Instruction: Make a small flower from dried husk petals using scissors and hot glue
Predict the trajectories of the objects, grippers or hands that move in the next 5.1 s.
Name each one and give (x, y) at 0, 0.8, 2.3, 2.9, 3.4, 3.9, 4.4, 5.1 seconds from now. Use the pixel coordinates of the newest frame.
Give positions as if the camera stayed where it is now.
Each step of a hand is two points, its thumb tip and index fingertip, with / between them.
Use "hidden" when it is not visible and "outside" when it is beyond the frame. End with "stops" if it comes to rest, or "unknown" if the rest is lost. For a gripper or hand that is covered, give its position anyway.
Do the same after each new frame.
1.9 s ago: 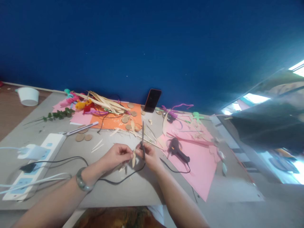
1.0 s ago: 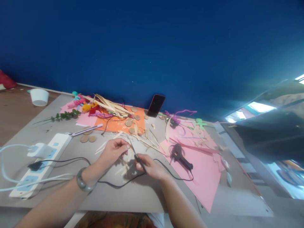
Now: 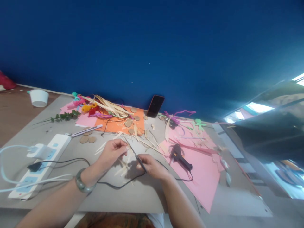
black-handled scissors: (136, 156) (135, 155) (149, 147) (153, 146) (150, 147) (138, 150) (134, 154) (135, 154)
dried husk petal: (129, 150) (129, 152) (133, 155) (138, 159) (136, 163) (130, 150) (129, 147) (129, 147)
left hand: (128, 147)/(126, 150) (129, 149)/(126, 152) (134, 150)/(131, 152) (136, 164)/(133, 163) (138, 162)/(134, 163) (131, 147)/(129, 146) (130, 144)/(128, 146) (129, 145)/(127, 148)
right hand: (134, 166)/(143, 166) (134, 166)/(142, 166) (136, 160)/(143, 159) (140, 156)/(147, 156) (138, 157)/(146, 157) (139, 164)/(137, 163) (135, 165)/(137, 167) (136, 166)/(140, 166)

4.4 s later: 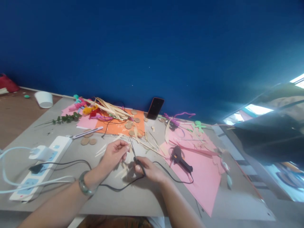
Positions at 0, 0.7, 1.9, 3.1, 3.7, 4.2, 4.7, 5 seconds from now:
black-handled scissors: (134, 156) (135, 156) (139, 150) (138, 153) (137, 156) (138, 157) (137, 156) (136, 153)
right hand: (135, 167)/(138, 169) (136, 167)/(140, 168) (135, 158)/(142, 164) (135, 159)/(141, 163) (136, 167)/(143, 167) (136, 167)/(145, 166) (135, 163)/(146, 164) (134, 162)/(138, 165)

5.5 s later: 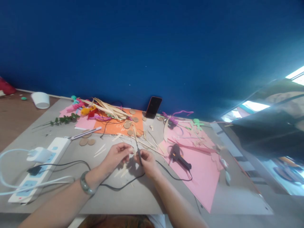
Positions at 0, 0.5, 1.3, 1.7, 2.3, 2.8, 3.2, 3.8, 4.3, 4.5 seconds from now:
black-handled scissors: (138, 149) (135, 152) (134, 155) (136, 152) (165, 137) (150, 157) (158, 166) (148, 170) (95, 142) (90, 147)
dried husk petal: (133, 152) (128, 149) (128, 148) (125, 146) (121, 145) (117, 160) (115, 172) stops
left hand: (132, 148)/(132, 150) (128, 146)/(126, 148) (127, 146)/(125, 149) (126, 144)/(124, 146) (121, 149)/(121, 147) (115, 168)/(116, 166) (112, 168)/(113, 170) (129, 176)/(130, 171) (101, 148)/(104, 144) (90, 150)/(88, 154)
right hand: (134, 156)/(140, 160) (134, 160)/(138, 162) (134, 164)/(140, 165) (133, 158)/(141, 163) (158, 144)/(160, 145) (152, 167)/(156, 168) (160, 176)/(163, 178) (149, 181)/(153, 184) (132, 193)/(131, 183) (140, 183)/(139, 178)

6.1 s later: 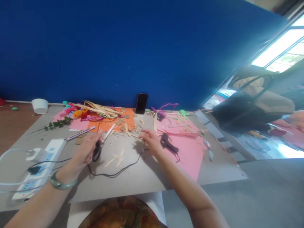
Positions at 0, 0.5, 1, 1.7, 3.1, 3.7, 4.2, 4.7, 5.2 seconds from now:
black-handled scissors: (103, 141) (124, 144) (121, 141) (130, 137) (135, 135) (136, 133) (133, 136) stops
narrow dried husk strip: (136, 135) (127, 134) (118, 134) (119, 135) (124, 138) stops
left hand: (104, 132)/(102, 141) (127, 137)/(124, 139) (119, 135)/(119, 136) (119, 135)/(119, 138) (123, 139)/(123, 141) (124, 140)/(124, 143) (123, 139)/(121, 142) stops
right hand: (142, 135)/(142, 132) (126, 138)/(131, 138) (117, 148)/(120, 144) (122, 144)/(124, 144) (127, 142)/(129, 144) (128, 140)/(130, 144) (126, 143)/(127, 145) stops

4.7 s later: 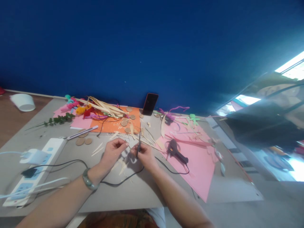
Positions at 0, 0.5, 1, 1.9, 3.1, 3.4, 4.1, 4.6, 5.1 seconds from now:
left hand: (128, 144)/(126, 147) (128, 144)/(126, 147) (129, 144)/(126, 147) (131, 147)/(130, 149) (129, 147)/(129, 150) (129, 147)/(128, 147) (125, 144)/(126, 148) (127, 142)/(125, 146) (123, 138)/(125, 143)

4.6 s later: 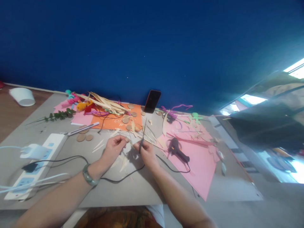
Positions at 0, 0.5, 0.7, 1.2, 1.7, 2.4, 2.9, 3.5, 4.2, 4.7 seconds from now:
black-handled scissors: (143, 139) (142, 139) (143, 139) (143, 139) (140, 139) (136, 142) (134, 143) stops
narrow dried husk strip: (131, 142) (130, 142) (133, 145) (133, 145) (122, 132) (121, 133) (123, 137) (123, 136) stops
left hand: (128, 139)/(127, 144) (124, 135)/(126, 140) (132, 144)/(131, 144) (132, 144)/(131, 145) (124, 135)/(123, 137) (121, 133)/(121, 134) (123, 138)/(123, 136) stops
right hand: (134, 144)/(136, 149) (135, 145)/(135, 149) (136, 145)/(137, 148) (135, 144)/(136, 148) (137, 144)/(141, 150) (134, 156)/(143, 150) (137, 153)/(143, 149) (135, 157)/(142, 152) (135, 157)/(144, 155) (138, 155)/(145, 156)

